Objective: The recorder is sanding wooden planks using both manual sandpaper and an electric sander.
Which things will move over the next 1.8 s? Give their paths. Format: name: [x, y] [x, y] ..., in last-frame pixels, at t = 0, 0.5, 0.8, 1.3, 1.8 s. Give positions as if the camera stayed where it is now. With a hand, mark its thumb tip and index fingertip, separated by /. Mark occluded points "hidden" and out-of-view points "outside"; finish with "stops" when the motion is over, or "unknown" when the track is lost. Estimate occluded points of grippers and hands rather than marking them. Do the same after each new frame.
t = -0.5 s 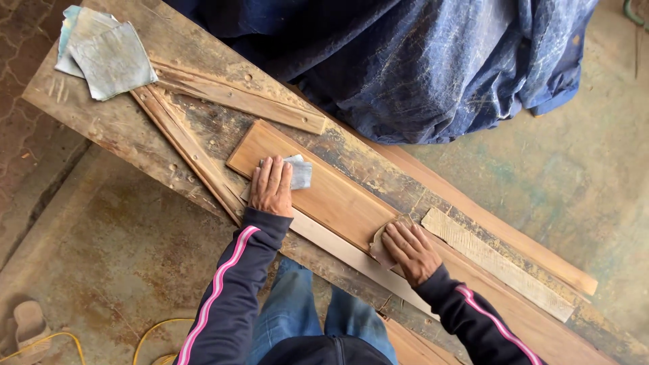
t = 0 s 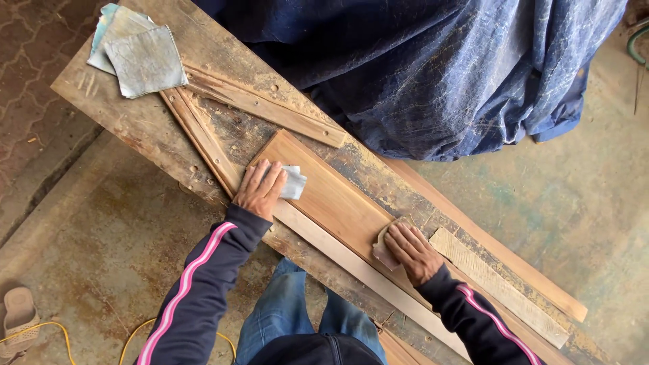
folded brown sandpaper: [388, 246] [354, 220] [315, 184] [428, 255] [472, 288]
small folded blue-gray sandpaper: [289, 182] [287, 178] [290, 175] [298, 175] [291, 169]
right hand: [398, 247]/[383, 227] [360, 226]/[347, 202] [330, 199]/[325, 175] [419, 259]/[429, 248] [455, 285]/[469, 272]

